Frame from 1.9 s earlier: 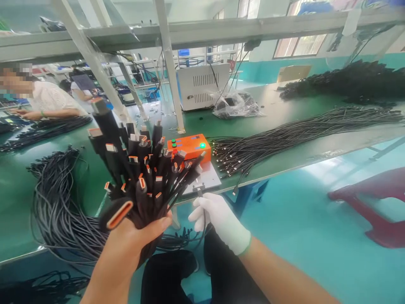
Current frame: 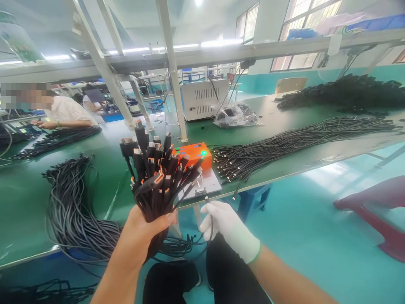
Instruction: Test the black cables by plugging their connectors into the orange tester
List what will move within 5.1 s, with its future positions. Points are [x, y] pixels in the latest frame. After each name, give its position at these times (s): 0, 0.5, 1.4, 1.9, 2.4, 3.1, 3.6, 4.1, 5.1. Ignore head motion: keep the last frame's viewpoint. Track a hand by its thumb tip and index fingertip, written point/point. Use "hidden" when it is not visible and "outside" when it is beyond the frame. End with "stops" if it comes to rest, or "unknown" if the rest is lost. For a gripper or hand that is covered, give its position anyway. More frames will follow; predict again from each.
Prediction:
bundle of black cables: [157, 186] [158, 187] [155, 183] [156, 184] [131, 186] [163, 187] [162, 186] [153, 184] [166, 189]
single black cable: [211, 230] [206, 225] [205, 222] [212, 234] hidden hidden hidden hidden hidden
single black cable: hidden hidden hidden hidden [190, 220] [202, 224] [200, 222] [200, 223] hidden
left hand: [177, 211]/[174, 208] [179, 209]/[176, 198] [178, 209]/[173, 206] [176, 207]/[173, 203] [163, 209]/[159, 204] [180, 211]/[177, 218] [182, 211]/[177, 213] [176, 205]/[174, 207] [181, 216]/[179, 208]
right hand: [206, 205]/[203, 211] [202, 198]/[197, 205] [200, 195]/[197, 202] [210, 211]/[217, 220] [208, 195]/[206, 204] [201, 199]/[200, 204] [201, 198]/[199, 202] [200, 197]/[198, 200] [186, 199]/[185, 198]

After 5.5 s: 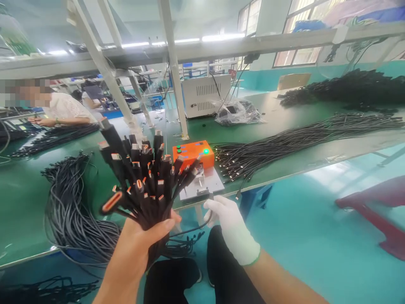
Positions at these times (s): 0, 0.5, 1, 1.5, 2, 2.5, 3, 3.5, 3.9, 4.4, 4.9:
bundle of black cables: [146, 190] [164, 185] [165, 185] [159, 183] [157, 185] [159, 184] [166, 189] [180, 189] [163, 186] [158, 184] [162, 185]
single black cable: [201, 226] [201, 223] [198, 221] [197, 219] [197, 218] [197, 218] [188, 229] hidden hidden hidden hidden
single black cable: hidden hidden hidden hidden hidden hidden hidden [197, 186] [201, 223] [206, 230] [204, 226]
left hand: [175, 215]/[174, 212] [183, 213]/[182, 209] [187, 212]/[184, 200] [182, 210]/[180, 203] [181, 208]/[176, 200] [180, 208]/[177, 209] [180, 214]/[180, 212] [189, 223]/[186, 212] [182, 213]/[179, 208] [183, 211]/[177, 208] [184, 212]/[180, 203]
right hand: [205, 201]/[206, 208] [202, 203]/[206, 210] [201, 202]/[205, 207] [200, 200]/[203, 204] [199, 200]/[203, 204] [199, 199]/[201, 203] [198, 205]/[197, 204] [195, 199]/[194, 208] [215, 196]/[210, 192] [206, 201]/[200, 207] [204, 195]/[197, 205]

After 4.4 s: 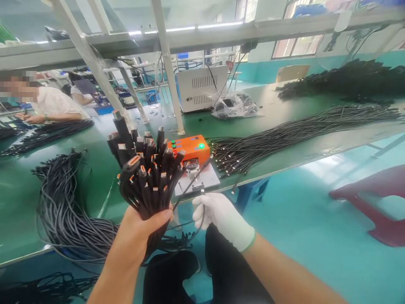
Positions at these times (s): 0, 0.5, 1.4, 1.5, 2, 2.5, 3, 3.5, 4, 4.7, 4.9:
bundle of black cables: [149, 182] [154, 182] [151, 182] [151, 182] [166, 186] [158, 185] [156, 182] [153, 182] [157, 184] stops
single black cable: [201, 225] [199, 221] [199, 221] [200, 236] [189, 273] [190, 269] [188, 265] [192, 266] [187, 283] [187, 275] [187, 281]
single black cable: hidden hidden hidden hidden [205, 217] [208, 225] [205, 222] [202, 216] [207, 242] hidden hidden
single black cable: hidden hidden hidden hidden hidden hidden hidden hidden hidden [196, 213] [203, 224]
left hand: [175, 208]/[170, 205] [176, 209]/[172, 200] [176, 207]/[171, 205] [176, 207]/[171, 206] [180, 213]/[176, 208] [178, 210]/[175, 205] [179, 210]/[173, 208] [176, 207]/[174, 204] [175, 211]/[173, 211] [176, 212]/[171, 197] [177, 214]/[171, 193]
right hand: [200, 196]/[194, 203] [198, 191]/[192, 201] [197, 194]/[193, 205] [199, 202]/[199, 214] [211, 180]/[208, 187] [200, 193]/[196, 200] [199, 191]/[194, 196] [198, 193]/[194, 198] [209, 215]/[215, 222] [208, 183]/[206, 188] [202, 195]/[200, 201]

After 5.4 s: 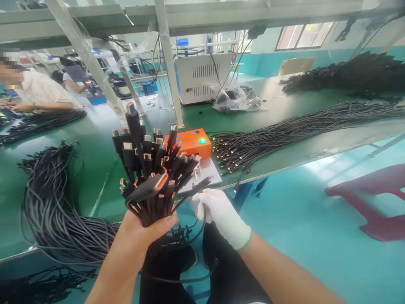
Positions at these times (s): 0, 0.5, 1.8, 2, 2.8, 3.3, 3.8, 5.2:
bundle of black cables: [153, 182] [153, 181] [150, 181] [154, 184] [142, 184] [146, 183] [149, 179] [126, 187]
single black cable: [189, 281] [189, 278] [192, 278] [189, 283] [191, 291] [191, 284] [190, 280] [187, 297]
left hand: [177, 212]/[169, 185] [179, 211]/[172, 204] [177, 207]/[171, 209] [175, 207]/[172, 205] [170, 213]/[167, 213] [172, 212]/[170, 209] [173, 211]/[172, 210] [163, 216]/[163, 210]
right hand: [201, 196]/[195, 204] [201, 195]/[195, 203] [198, 197]/[196, 207] [203, 200]/[209, 203] [202, 194]/[194, 202] [201, 192]/[194, 198] [200, 190]/[193, 194] [206, 190]/[205, 197]

